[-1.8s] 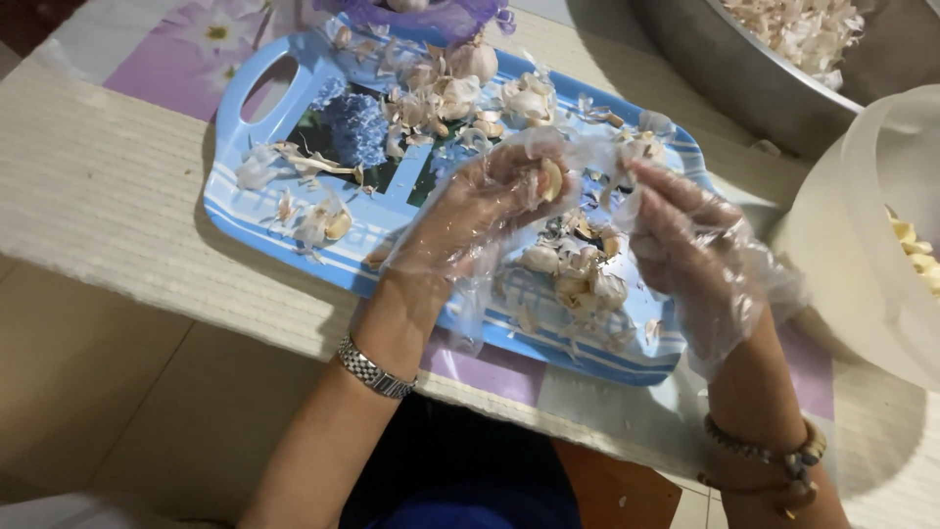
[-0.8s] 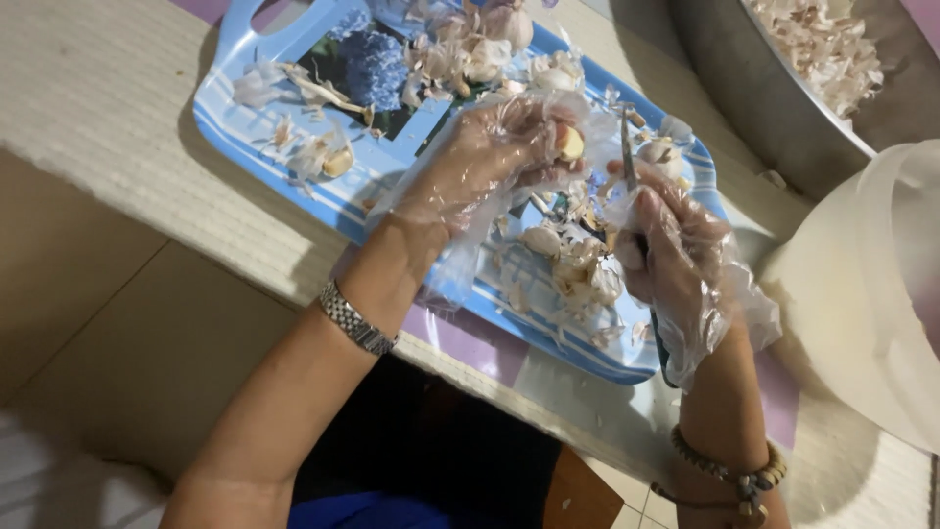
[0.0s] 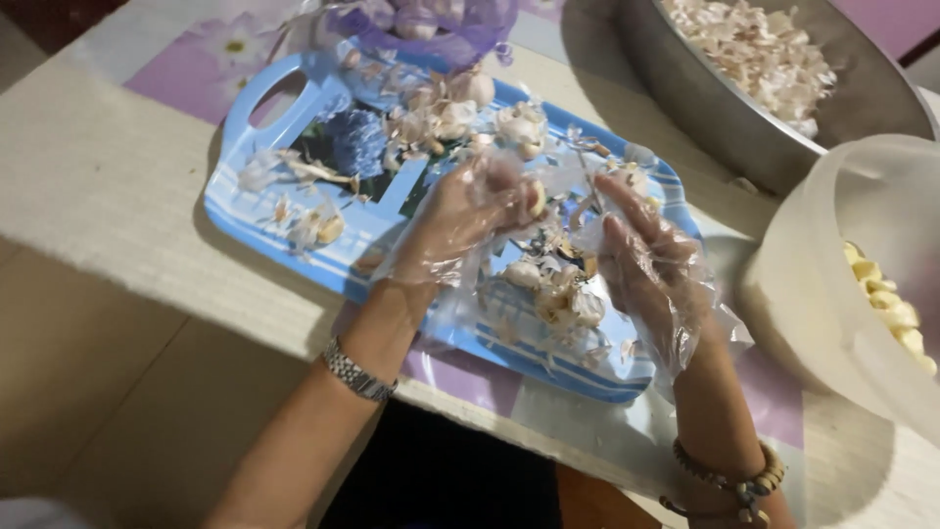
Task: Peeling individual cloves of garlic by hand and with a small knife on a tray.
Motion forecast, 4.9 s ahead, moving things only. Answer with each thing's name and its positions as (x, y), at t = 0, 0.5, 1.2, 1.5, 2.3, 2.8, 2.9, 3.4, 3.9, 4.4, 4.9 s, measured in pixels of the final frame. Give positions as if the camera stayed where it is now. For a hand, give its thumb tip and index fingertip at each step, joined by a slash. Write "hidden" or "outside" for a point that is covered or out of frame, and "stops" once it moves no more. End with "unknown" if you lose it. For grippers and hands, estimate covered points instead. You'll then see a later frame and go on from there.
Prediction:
small knife with dark handle: (599, 210) (587, 210) (566, 214) (564, 220) (573, 228) (579, 216) (569, 225) (568, 232) (576, 232) (577, 241) (575, 249)
pale garlic clove: (536, 198) (567, 200) (549, 199) (546, 204) (552, 214) (548, 210) (546, 207) (541, 197) (554, 218) (555, 230) (535, 222)
left hand: (530, 191)/(527, 174) (561, 205)/(563, 189) (547, 199)/(550, 204) (546, 205)/(552, 203) (541, 215)/(549, 209) (537, 218)/(546, 198) (538, 216)/(546, 197) (533, 193)/(538, 212) (545, 233)/(543, 209) (550, 243)/(560, 223) (535, 233)/(554, 216)
right hand: (611, 231)/(592, 190) (603, 236)/(590, 186) (580, 250)/(565, 204) (569, 252)/(562, 204) (587, 247)/(567, 222) (600, 240)/(579, 213) (587, 251)/(571, 210) (581, 261)/(568, 224) (595, 252)/(572, 226) (599, 259)/(573, 233) (602, 274)/(574, 245)

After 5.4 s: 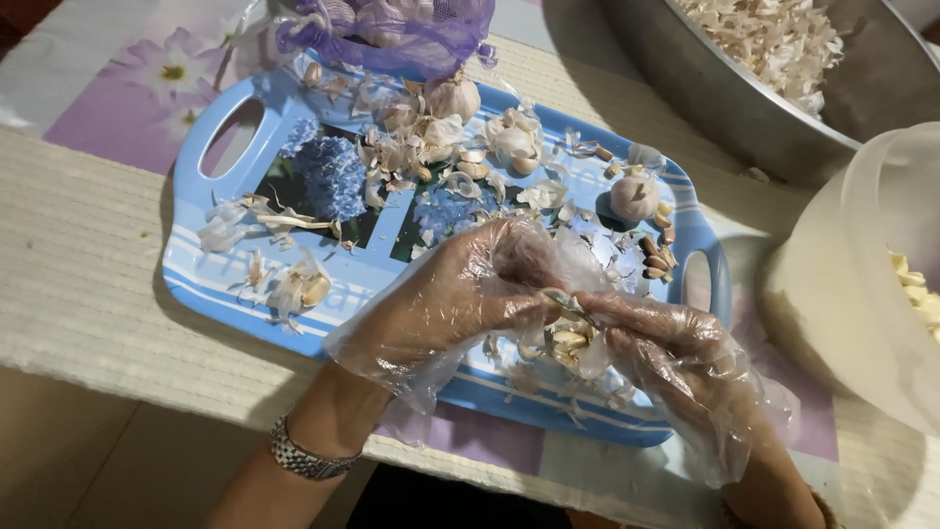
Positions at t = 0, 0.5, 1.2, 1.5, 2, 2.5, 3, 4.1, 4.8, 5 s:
small knife with dark handle: (585, 313) (599, 313) (594, 322) (612, 288) (577, 310) (577, 300) (613, 284) (594, 313) (589, 318) (588, 308)
pale garlic clove: (555, 300) (556, 311) (564, 322) (565, 324) (554, 271) (555, 277) (572, 284) (576, 274) stops
left hand: (555, 316)/(555, 281) (554, 325)/(560, 294) (555, 331)/(562, 294) (567, 326)/(570, 302) (564, 307)/(537, 217) (563, 310)/(552, 228) (577, 302)/(549, 228) (559, 287)/(562, 278) (568, 304)/(594, 256) (560, 297)/(590, 249)
right hand: (611, 335)/(578, 306) (630, 343)/(598, 303) (624, 341)/(596, 311) (641, 316)/(608, 279) (603, 336)/(586, 273) (603, 341)/(589, 292) (629, 308)/(604, 270) (612, 333)/(594, 262) (612, 343)/(600, 290) (612, 340)/(597, 291)

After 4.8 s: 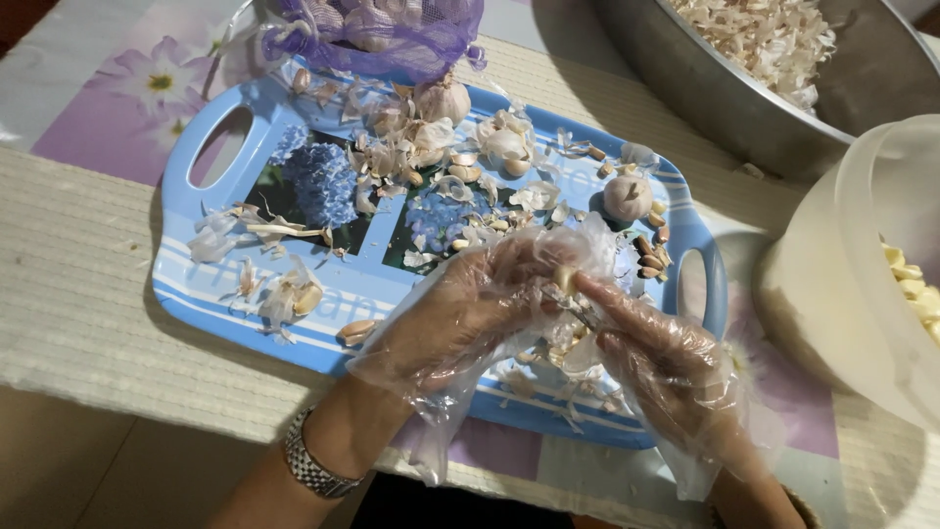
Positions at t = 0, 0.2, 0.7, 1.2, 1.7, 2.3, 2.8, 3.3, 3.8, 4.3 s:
small knife with dark handle: (582, 319) (580, 309) (556, 304) (558, 336) (551, 325) (575, 311) (559, 340) (559, 337) (569, 340) (558, 338)
pale garlic clove: (564, 278) (563, 275) (524, 317) (532, 308) (527, 308) (543, 332) (529, 311) stops
left hand: (559, 306)/(585, 257) (550, 300)/(581, 250) (520, 324)/(545, 282) (521, 327)/(535, 286) (524, 327)/(535, 292) (529, 346)/(548, 302) (528, 341)/(531, 298) stops
right hand: (606, 344)/(593, 291) (606, 341)/(590, 292) (585, 330)/(550, 293) (572, 357)/(542, 298) (577, 351)/(551, 308) (602, 332)/(567, 299) (581, 364)/(546, 313) (587, 357)/(559, 321) (589, 359)/(553, 311) (581, 361)/(564, 320)

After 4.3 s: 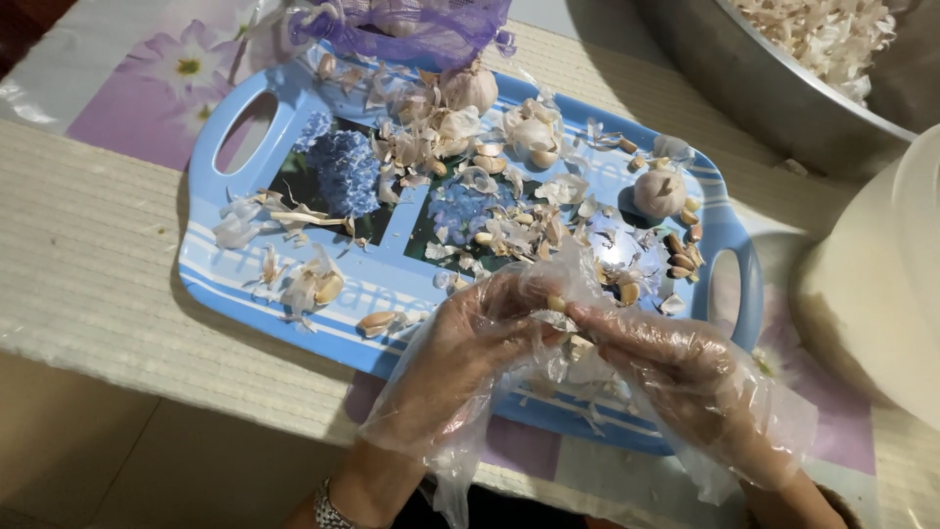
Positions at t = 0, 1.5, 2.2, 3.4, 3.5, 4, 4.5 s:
small knife with dark handle: (579, 334) (564, 320) (561, 316) (559, 319) (579, 300) (587, 277) (592, 262)
pale garlic clove: (557, 304) (543, 296) (533, 285) (554, 265) (552, 260) (558, 251) (554, 262)
left hand: (549, 332)/(559, 292) (527, 313)/(543, 279) (516, 304)/(526, 263) (544, 295)/(551, 250) (543, 287)/(555, 247) (543, 273)/(563, 242) (539, 278)/(556, 238)
right hand: (602, 358)/(586, 315) (623, 325)/(600, 321) (614, 337)/(580, 317) (621, 342)/(581, 317) (629, 329)/(599, 304) (652, 316)/(603, 289) (701, 268)/(619, 269)

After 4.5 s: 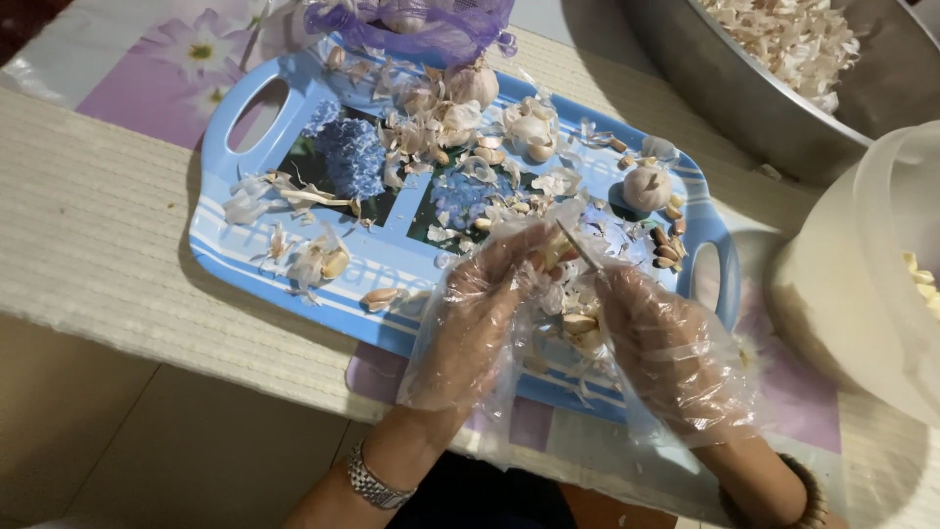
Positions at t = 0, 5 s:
pale garlic clove: (555, 248) (571, 290)
left hand: (541, 262)/(557, 227) (517, 285)/(548, 266)
right hand: (689, 264)/(613, 262) (608, 297)/(585, 268)

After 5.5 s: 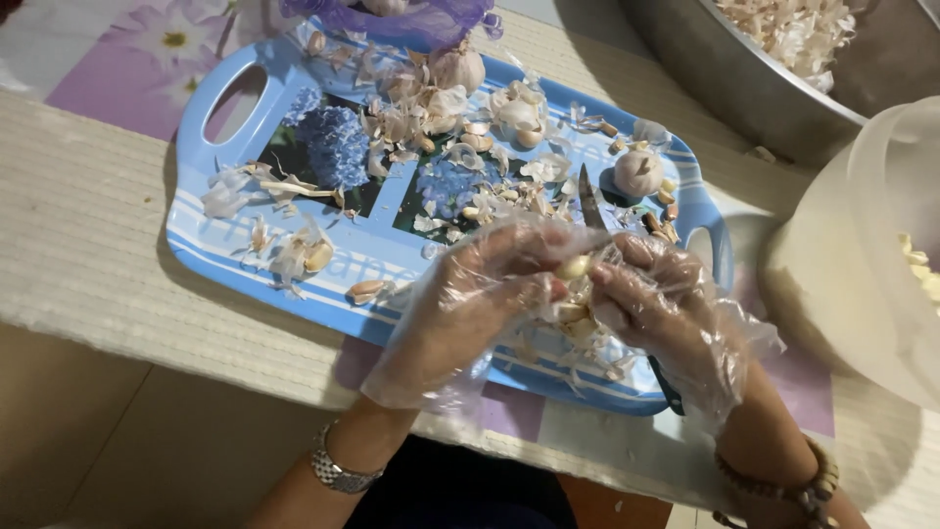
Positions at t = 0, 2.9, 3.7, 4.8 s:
small knife with dark handle: (596, 223) (547, 235) (667, 244) (596, 250)
left hand: (543, 298)/(543, 233) (490, 193)/(449, 132) (403, 260)/(408, 238) (449, 247)/(518, 236)
right hand: (599, 280)/(597, 303) (499, 291)/(498, 263) (702, 233)/(601, 207) (614, 286)/(583, 238)

